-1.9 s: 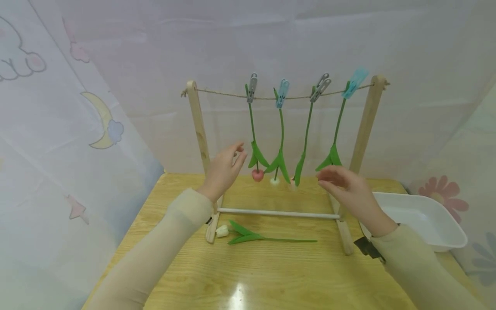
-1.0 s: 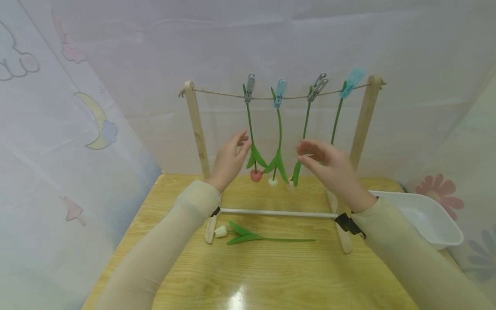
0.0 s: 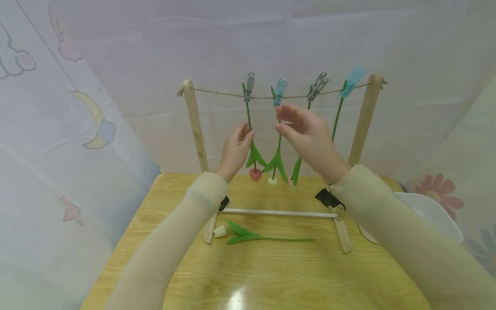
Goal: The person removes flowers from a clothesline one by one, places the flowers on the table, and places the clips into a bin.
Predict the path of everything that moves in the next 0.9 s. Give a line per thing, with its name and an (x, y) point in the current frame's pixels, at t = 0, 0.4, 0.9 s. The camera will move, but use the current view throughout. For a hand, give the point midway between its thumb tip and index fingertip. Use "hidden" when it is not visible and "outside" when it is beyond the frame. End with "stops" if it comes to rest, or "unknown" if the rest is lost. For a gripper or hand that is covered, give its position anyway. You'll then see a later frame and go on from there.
right hand: (283, 116) (273, 95) (263, 80)

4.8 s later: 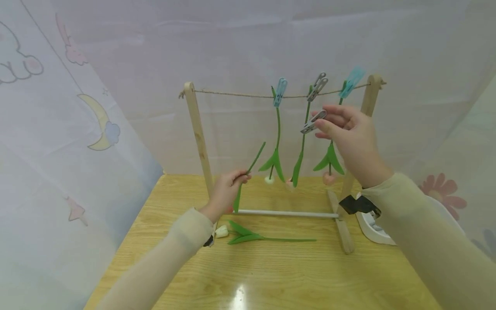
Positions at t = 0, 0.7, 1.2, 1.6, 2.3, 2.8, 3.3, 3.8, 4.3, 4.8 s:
pink tulip with green stem: hidden (256, 194) (257, 202) (258, 211) (259, 218) (260, 222) stops
gray clothespin: hidden (333, 135) (340, 141) (345, 145) (349, 149) (363, 157) (370, 167) (370, 176) (374, 184) (379, 188)

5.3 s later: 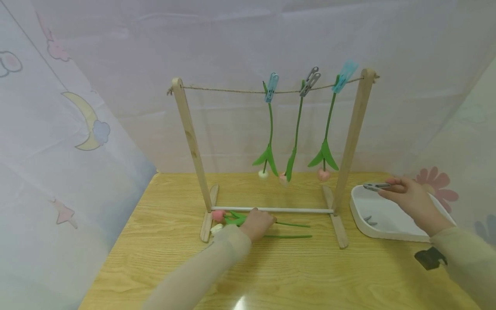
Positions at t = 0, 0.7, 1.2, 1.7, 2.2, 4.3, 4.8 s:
gray clothespin: (377, 187) (379, 190) (378, 192) (373, 193) (367, 196) hidden (365, 211)
right hand: (389, 185) (390, 189) (388, 192) (383, 193) (377, 197) unknown

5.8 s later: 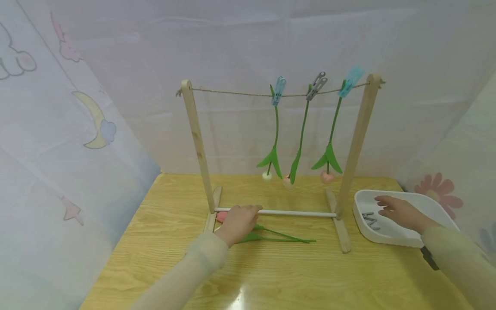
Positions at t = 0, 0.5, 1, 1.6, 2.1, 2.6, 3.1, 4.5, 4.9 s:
left hand: (266, 214) (263, 202) (262, 191) (264, 182) (267, 172) (271, 165) (274, 160) (282, 141) (284, 137)
right hand: (384, 207) (380, 202) (374, 195) (366, 192) (357, 186) (347, 180) (340, 171) (311, 123) (304, 107)

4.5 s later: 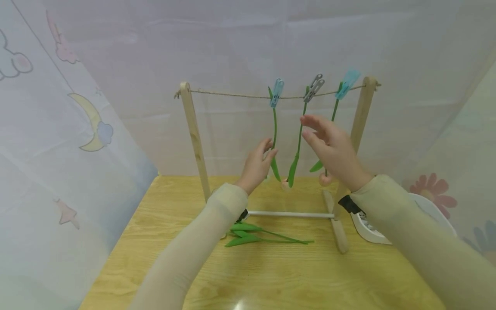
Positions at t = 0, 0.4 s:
right hand: (309, 124) (302, 108)

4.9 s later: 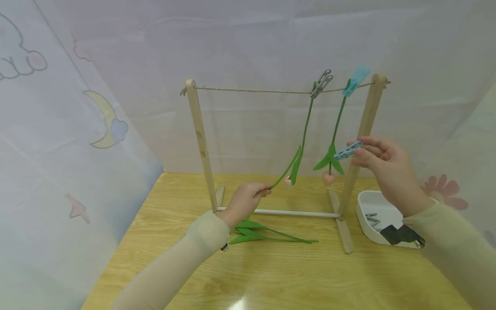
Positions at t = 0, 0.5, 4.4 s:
white tulip with green stem: (270, 189) (271, 201) (262, 233)
light blue clothespin: (348, 151) (355, 162) hidden
left hand: (276, 190) (277, 203) (272, 240)
right hand: (361, 145) (367, 158) unknown

